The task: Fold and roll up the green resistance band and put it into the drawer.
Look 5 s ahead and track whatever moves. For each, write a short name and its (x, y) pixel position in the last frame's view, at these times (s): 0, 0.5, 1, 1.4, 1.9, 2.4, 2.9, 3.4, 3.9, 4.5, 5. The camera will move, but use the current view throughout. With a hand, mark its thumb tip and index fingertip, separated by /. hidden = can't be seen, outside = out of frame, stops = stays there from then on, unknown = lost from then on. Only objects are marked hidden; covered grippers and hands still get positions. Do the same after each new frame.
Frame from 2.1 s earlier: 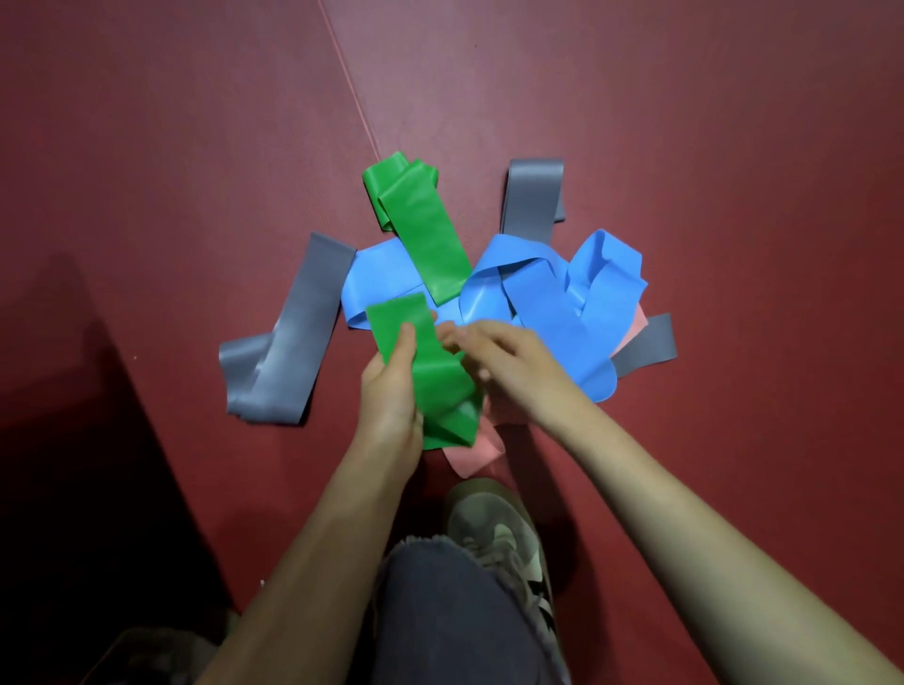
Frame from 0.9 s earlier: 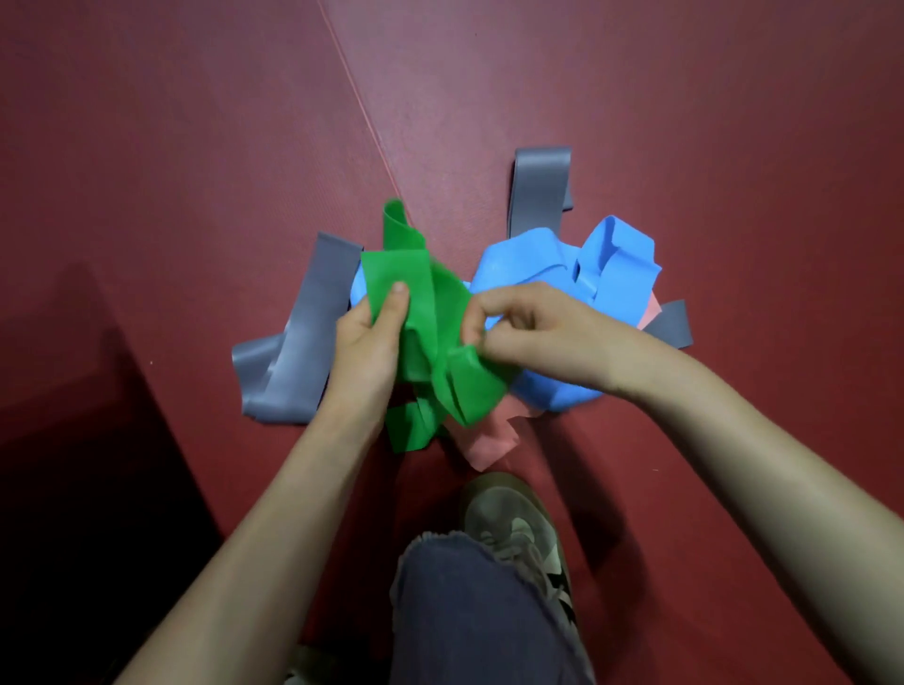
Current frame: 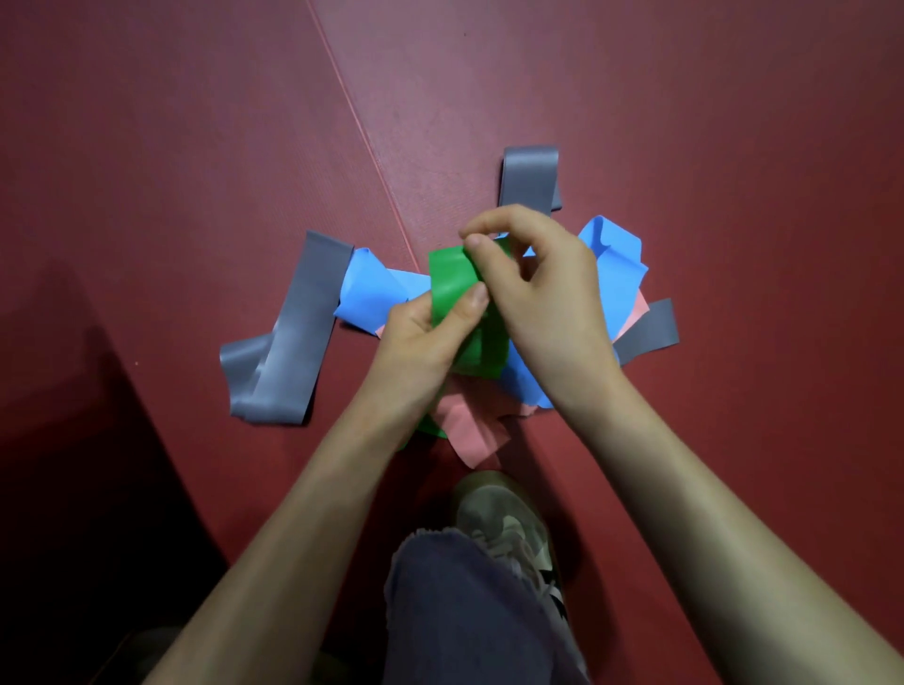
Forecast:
green resistance band bundle: (466, 311) (432, 265) (435, 264) (448, 278) (420, 258) (393, 354) (375, 364) (372, 368) (368, 351) (388, 339) (369, 325)
green resistance band: (451, 343) (451, 343) (451, 343) (451, 343) (451, 343) (451, 343) (451, 343) (434, 345) (416, 348) (430, 256) (450, 298)
left hand: (490, 287)/(510, 283) (414, 212)/(491, 228) (401, 180)/(471, 196) (431, 205)/(514, 242) (397, 110)/(474, 145) (389, 266)/(429, 286) (348, 260)/(401, 275) (345, 274)/(386, 279) (338, 259)/(384, 266) (377, 253)/(425, 251) (327, 242)/(381, 235)
right hand: (469, 237)/(451, 235) (470, 283)/(460, 264) (466, 315)/(471, 324) (452, 310)/(435, 284) (409, 361)/(392, 376) (464, 397)/(442, 354) (437, 377)/(421, 381) (427, 346)/(419, 331) (429, 328)/(432, 333) (461, 207)/(475, 212) (458, 247)/(455, 267)

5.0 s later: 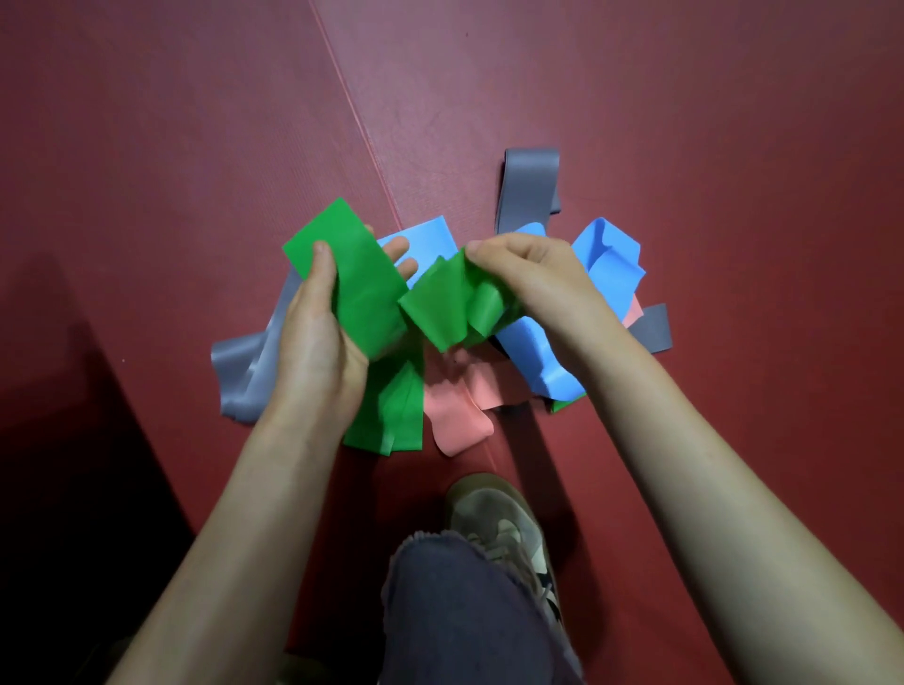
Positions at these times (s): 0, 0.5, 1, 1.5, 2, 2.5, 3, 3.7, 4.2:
green resistance band bundle: (370, 325) (410, 328) (437, 323) (427, 314) (428, 306) (400, 304) (424, 284) (382, 254) (347, 260)
green resistance band: (459, 299) (503, 255) (502, 307) (496, 312) (494, 308) (490, 248) (428, 254) hidden hidden
left hand: (328, 240)/(384, 234) (390, 270)/(447, 286) (428, 288)/(462, 278) (419, 279)/(451, 275) (421, 261)/(459, 264) (387, 224)/(422, 230) (386, 197)/(458, 216) (339, 172)/(398, 176) (300, 134)/(370, 144)
right hand: (462, 248)/(458, 268) (518, 214)/(513, 231) (516, 312)/(528, 322) (508, 271)/(523, 254) (496, 274)/(497, 270) (504, 180)/(513, 176) (439, 188)/(444, 192) (435, 319)/(422, 298) (350, 374)/(363, 388)

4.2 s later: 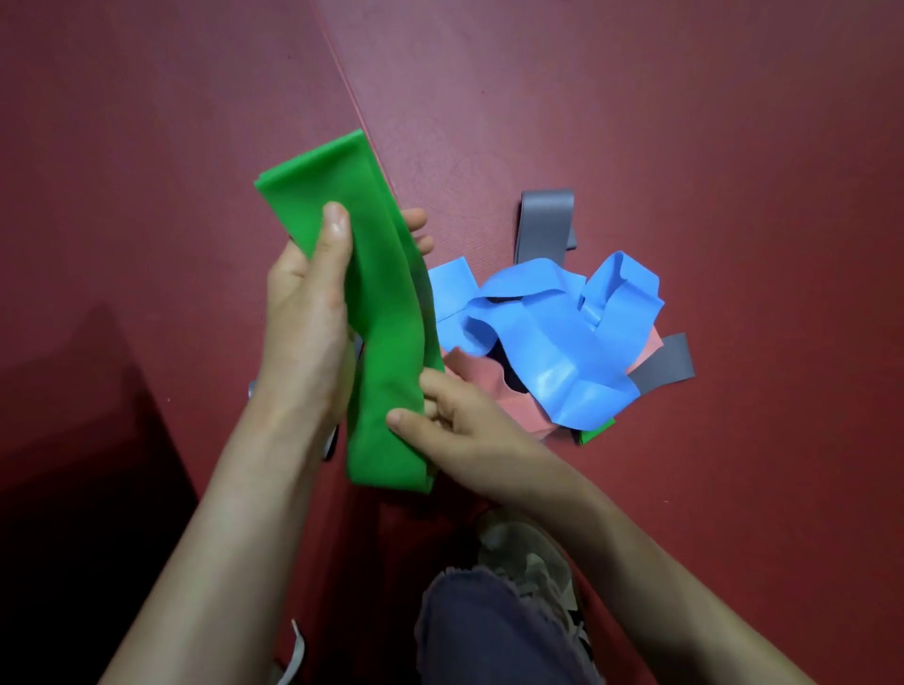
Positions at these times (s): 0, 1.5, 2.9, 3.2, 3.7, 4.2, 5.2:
green resistance band bundle: (381, 311) (497, 336) (492, 332) (487, 336) (458, 322) (474, 294) hidden
green resistance band: (596, 431) (599, 388) (508, 314) hidden hidden hidden hidden
left hand: (341, 203)/(404, 211) (486, 312)/(532, 320) (488, 304)/(521, 302) (481, 305)/(514, 300) (431, 276)/(490, 284) (425, 188)/(505, 205) unknown
right hand: (384, 415)/(395, 427) (595, 372)/(630, 376) (497, 300)/(522, 271) (485, 300)/(515, 273) (478, 351)/(495, 348) (473, 385)/(473, 385) unknown

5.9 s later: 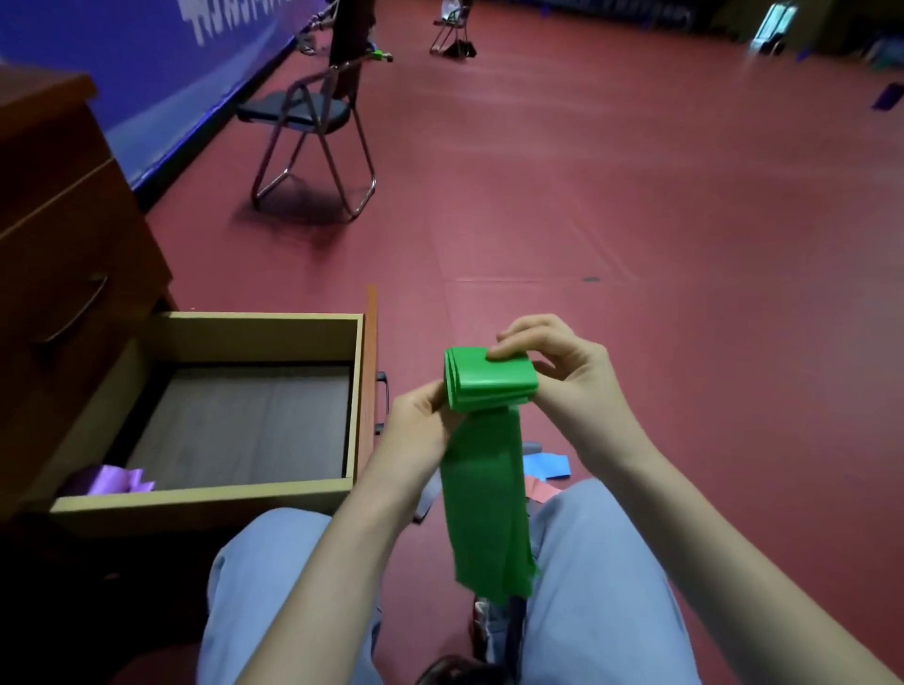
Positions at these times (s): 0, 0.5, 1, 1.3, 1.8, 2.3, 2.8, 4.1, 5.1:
green resistance band bundle: (487, 452) (472, 468) (476, 485) (465, 474) (461, 470) (481, 477) (464, 546) (469, 499) (436, 554)
left hand: (482, 390)/(498, 383) (450, 410)/(493, 416) (470, 414)/(504, 411) (461, 400)/(487, 406) (461, 406)/(480, 413) (474, 447)/(499, 463) (431, 452)/(479, 479) (446, 481)/(480, 496) (450, 504)/(471, 495)
right hand: (498, 377)/(482, 366) (485, 437)/(469, 431) (482, 448)/(466, 439) (501, 441)/(484, 386) (459, 453)/(449, 449) (490, 413)/(490, 410) (479, 470)/(458, 444) (488, 461)/(489, 440) (479, 538)/(434, 525)

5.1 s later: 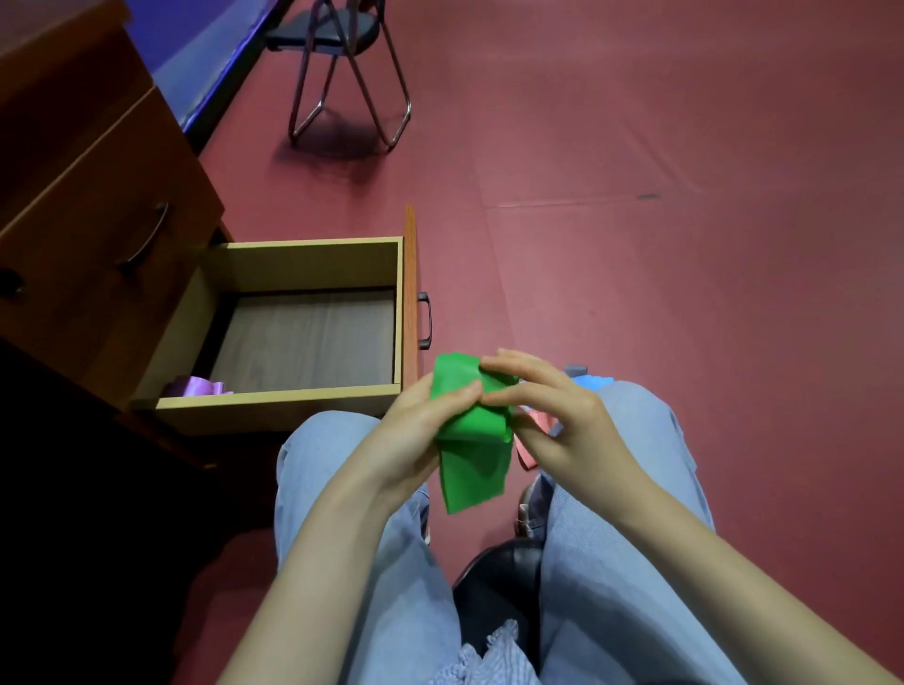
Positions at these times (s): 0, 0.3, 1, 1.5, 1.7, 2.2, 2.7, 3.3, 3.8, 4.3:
green resistance band bundle: (473, 421) (470, 407) (462, 377) (439, 408) (409, 403) (317, 323) (255, 302) (198, 338) (194, 324) (231, 319)
left hand: (485, 378)/(505, 373) (478, 375)/(487, 349) (415, 340)/(476, 363) (453, 396)/(445, 363) (440, 392)/(426, 354) (362, 335)/(353, 310) (272, 323)/(262, 309) (232, 362)/(214, 344) (249, 349)/(234, 345) (428, 285)/(435, 278)
right hand: (513, 408)/(471, 396) (498, 385)/(484, 357) (483, 388)/(476, 352) (478, 387)/(464, 342) (451, 370)/(440, 348) (369, 357)/(365, 323) (287, 324)/(288, 318) (217, 357)/(219, 352) (258, 342)/(253, 336) (462, 313)/(447, 304)

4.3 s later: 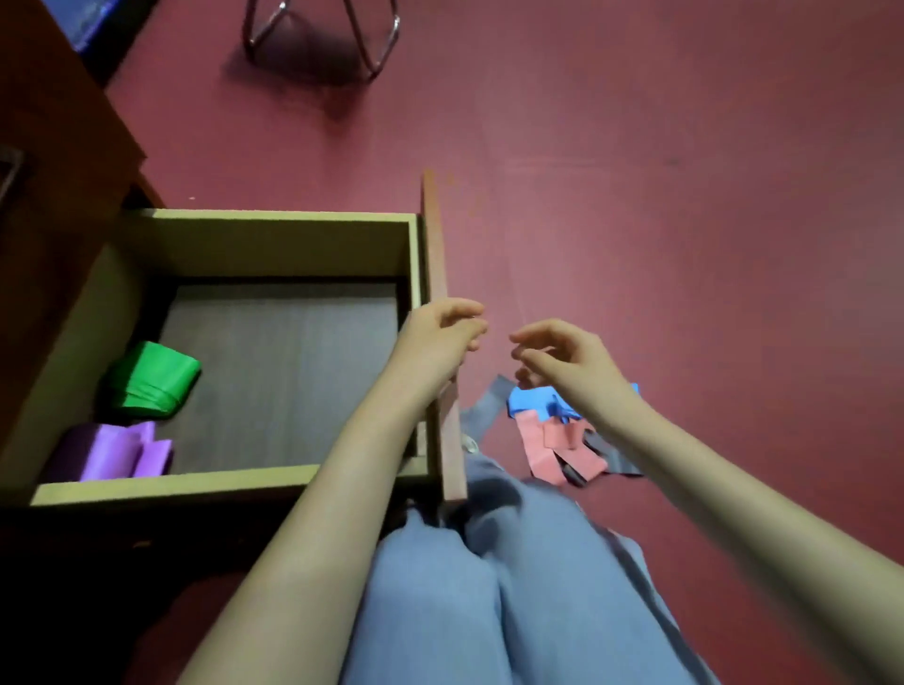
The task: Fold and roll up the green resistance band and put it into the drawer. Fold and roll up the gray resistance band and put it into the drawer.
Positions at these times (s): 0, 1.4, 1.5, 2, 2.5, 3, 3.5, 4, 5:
gray resistance band: (484, 410) (484, 410) (482, 404) (503, 431) (562, 407) (547, 425) (553, 442) (550, 427) (568, 409)
gray resistance band: hidden hidden hidden (599, 427) (599, 427) (599, 427) (596, 440) (621, 376) (586, 378)
left hand: (480, 318)/(490, 304) (505, 403)/(491, 380) (501, 404)/(489, 386) (521, 406)/(522, 402) (581, 373)/(579, 373) (577, 368)/(590, 370) (570, 398)/(582, 396) (564, 383)/(576, 378) (575, 373)/(587, 372)
right hand: (527, 357)/(510, 349) (574, 433)/(566, 423) (564, 438)/(556, 428) (551, 425)/(549, 413) (553, 405)/(553, 397) (539, 443)/(534, 437) (599, 459)/(596, 448) (633, 372)/(631, 366) (588, 376)/(608, 361)

